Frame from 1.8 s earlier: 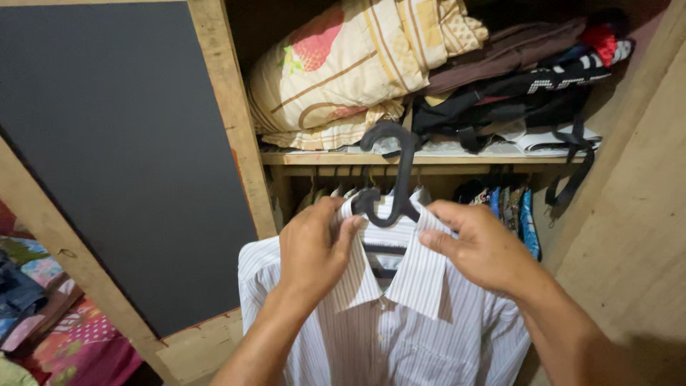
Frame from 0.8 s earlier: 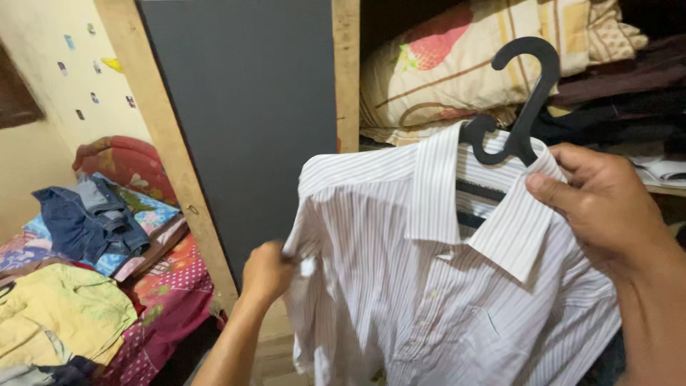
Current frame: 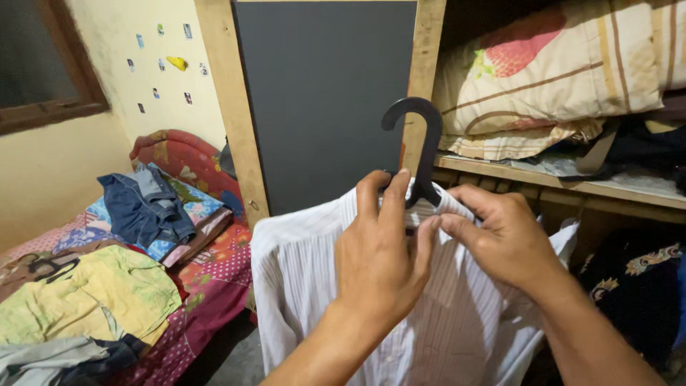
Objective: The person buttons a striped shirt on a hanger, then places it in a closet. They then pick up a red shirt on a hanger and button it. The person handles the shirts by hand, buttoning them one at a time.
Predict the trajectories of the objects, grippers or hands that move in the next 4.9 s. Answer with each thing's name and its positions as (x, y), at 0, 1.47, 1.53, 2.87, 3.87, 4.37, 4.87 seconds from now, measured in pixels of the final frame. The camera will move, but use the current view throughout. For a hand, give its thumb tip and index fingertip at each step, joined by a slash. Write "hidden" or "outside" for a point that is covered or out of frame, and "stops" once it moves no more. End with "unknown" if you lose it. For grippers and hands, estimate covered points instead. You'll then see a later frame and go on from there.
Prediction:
white striped shirt on black hanger: (413, 327) outside outside (225, 385) (287, 384) (253, 369) (270, 357)
left hand: (429, 221)/(402, 177) (151, 324)/(146, 284) (151, 324)/(142, 289) (160, 239)/(157, 248) (246, 278)/(227, 256) (212, 230)/(206, 244) (266, 209)/(252, 221)
right hand: (444, 218)/(439, 204) outside/(169, 364) (204, 381)/(177, 360) (287, 268)/(299, 219) (295, 316)/(263, 288) (325, 302)/(329, 298) (339, 242)/(331, 222)

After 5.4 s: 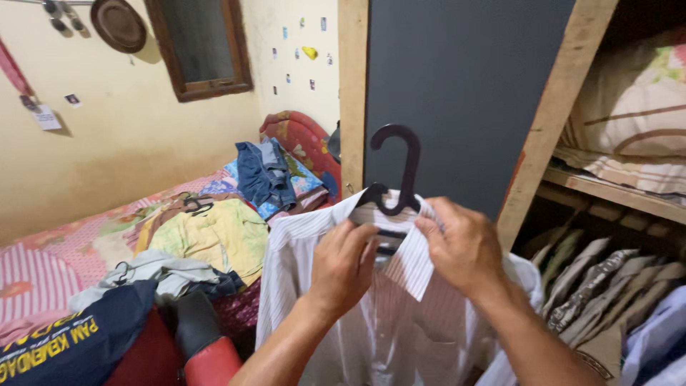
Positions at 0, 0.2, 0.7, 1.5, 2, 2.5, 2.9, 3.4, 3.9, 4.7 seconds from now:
white striped shirt on black hanger: (386, 327) (413, 304) (449, 319) (491, 344) (476, 341) (475, 323) (466, 326) (475, 328) (467, 332) (472, 341)
left hand: (374, 243)/(372, 232) (331, 258)/(330, 253) (352, 237)/(355, 227) (488, 225)/(480, 218) (511, 222)/(503, 213) (508, 222)/(498, 212) (496, 218)/(485, 209) (503, 223)/(492, 213) (495, 228)/(484, 220) (501, 244)/(495, 233)
right hand: (420, 218)/(427, 210) (476, 200)/(482, 186) (528, 215)/(536, 196) (593, 285)/(590, 255) (620, 324)/(625, 320) outside/(675, 289) (625, 329)/(625, 326) (620, 294)/(617, 261) (567, 300)/(569, 298) (560, 308)/(550, 294)

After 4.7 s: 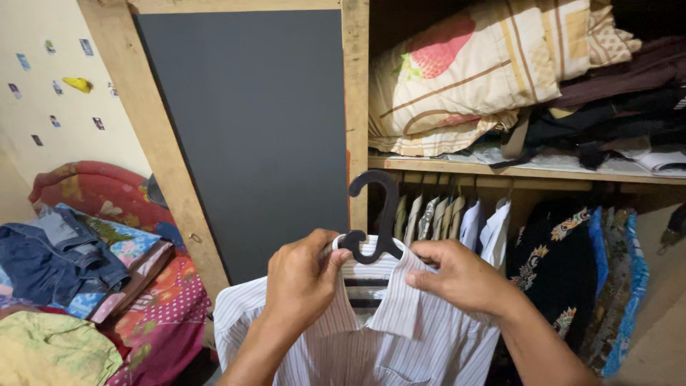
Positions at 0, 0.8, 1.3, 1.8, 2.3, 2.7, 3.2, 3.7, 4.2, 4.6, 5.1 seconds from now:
white striped shirt on black hanger: (359, 352) (458, 352) (533, 374) (567, 378) (556, 352) (540, 325) (550, 316) (537, 319) (533, 314) (522, 240) (522, 240)
left hand: (348, 250)/(340, 241) (367, 273)/(363, 274) (369, 285)/(373, 275) (546, 328)/(547, 313) (575, 320)/(577, 298) (568, 282)/(566, 261) (571, 273)/(563, 259) (557, 275)/(550, 258) (555, 267)/(544, 253) (536, 240)/(515, 227) (405, 250)/(402, 218)
right hand: (407, 281)/(398, 271) (515, 264)/(513, 259) (612, 295)/(615, 292) (642, 356)/(636, 348) (577, 321)/(571, 302) (565, 271)/(558, 257) (571, 247)/(561, 238) (546, 248)/(541, 238) (543, 260)/(547, 253) (522, 239)/(540, 221) (407, 244)/(411, 211)

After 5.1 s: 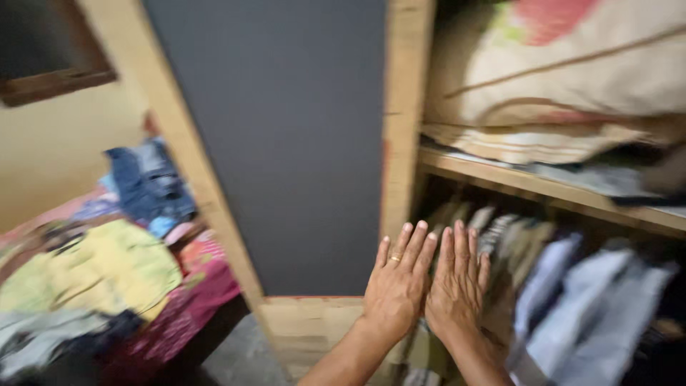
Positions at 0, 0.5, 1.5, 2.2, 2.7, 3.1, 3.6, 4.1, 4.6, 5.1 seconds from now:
left hand: (422, 273)/(431, 234) (246, 284)/(237, 246) (104, 312)/(72, 287) (80, 285)/(50, 266) (70, 271)/(38, 259) (69, 261)/(38, 254) (81, 239)/(58, 233) (94, 231)/(75, 223) (109, 248)/(91, 243) (110, 248)/(92, 242)
right hand: (433, 266)/(451, 228) (253, 281)/(254, 237) (103, 306)/(99, 264) (80, 280)/(77, 246) (66, 268)/(64, 241) (80, 251)/(81, 227) (98, 223)/(104, 201) (106, 217)/(107, 198) (121, 239)/(120, 226) (126, 243)/(125, 240)

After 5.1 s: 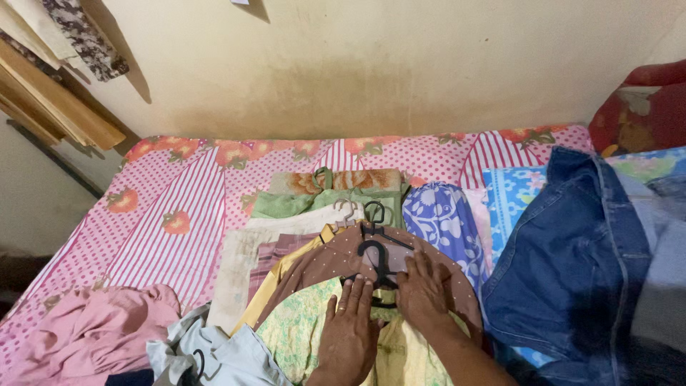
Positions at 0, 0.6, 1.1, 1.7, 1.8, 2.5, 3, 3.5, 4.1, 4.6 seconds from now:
red shirt on green hanger: hidden hidden (445, 306) (421, 316) (421, 316) (437, 346) (365, 298) (365, 298) (344, 312) (345, 334)
gold satin shirt on hanger: (268, 284) (268, 284) (268, 284) (268, 284) (268, 284) (268, 284) (268, 284) (361, 234) (342, 268) (357, 265)
brown polka-dot shirt on hanger: (338, 257) (339, 257) (312, 284) (294, 309) (341, 296) (284, 325) (281, 328) (275, 314) (282, 326) (325, 358)
yellow-green patterned shirt on hanger: (381, 343) (381, 343) (368, 361) outside outside outside outside (255, 380) (255, 385) outside
left hand: (379, 322)/(365, 283) (376, 329)/(361, 289) (366, 325)/(376, 285) (360, 344)/(358, 330) (356, 344)/(356, 327) (355, 344)/(356, 323) (347, 343)/(346, 328) (344, 339)/(344, 325) (347, 359)/(353, 350) (325, 368)/(337, 363)
right hand: (400, 290)/(402, 275) (400, 289)/(412, 267) (390, 329)/(383, 300) (366, 344)/(374, 340) (385, 312)/(389, 311) (380, 332)/(381, 321) (391, 286)/(394, 286) (400, 256)/(396, 242) (380, 302)/(379, 259) (401, 307)/(411, 295)

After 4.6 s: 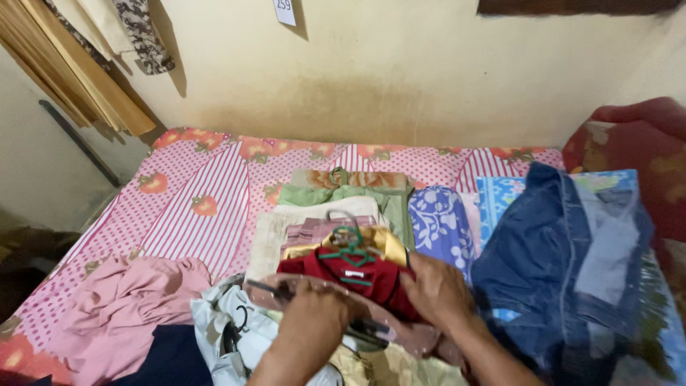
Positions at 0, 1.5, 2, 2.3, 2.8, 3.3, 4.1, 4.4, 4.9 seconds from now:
red shirt on green hanger: (364, 284) outside (410, 353) (382, 351) (378, 349) (390, 369) (450, 356) (452, 306) outside
gold satin shirt on hanger: (370, 241) (471, 31) (472, 202) (424, 240) (433, 260) (442, 280) stops
brown polka-dot shirt on hanger: (348, 300) (268, 313) (268, 313) (268, 313) (268, 313) (268, 313) hidden hidden hidden
yellow-green patterned shirt on hanger: (364, 365) (273, 349) stops
left hand: (341, 318)/(349, 318) (370, 228)/(373, 215) (317, 291)/(338, 295) (287, 295)/(300, 303) (302, 313)/(295, 307) (347, 302)/(339, 281) (422, 188)/(402, 184) (453, 164)/(426, 146) (438, 230)/(430, 204)
right hand: (403, 276)/(412, 267) outside (487, 233)/(482, 221) (441, 261)/(449, 248) (431, 271)/(423, 264) (443, 299)/(434, 286) (588, 194)/(602, 150) (424, 374)/(420, 325) (538, 252)/(562, 219)

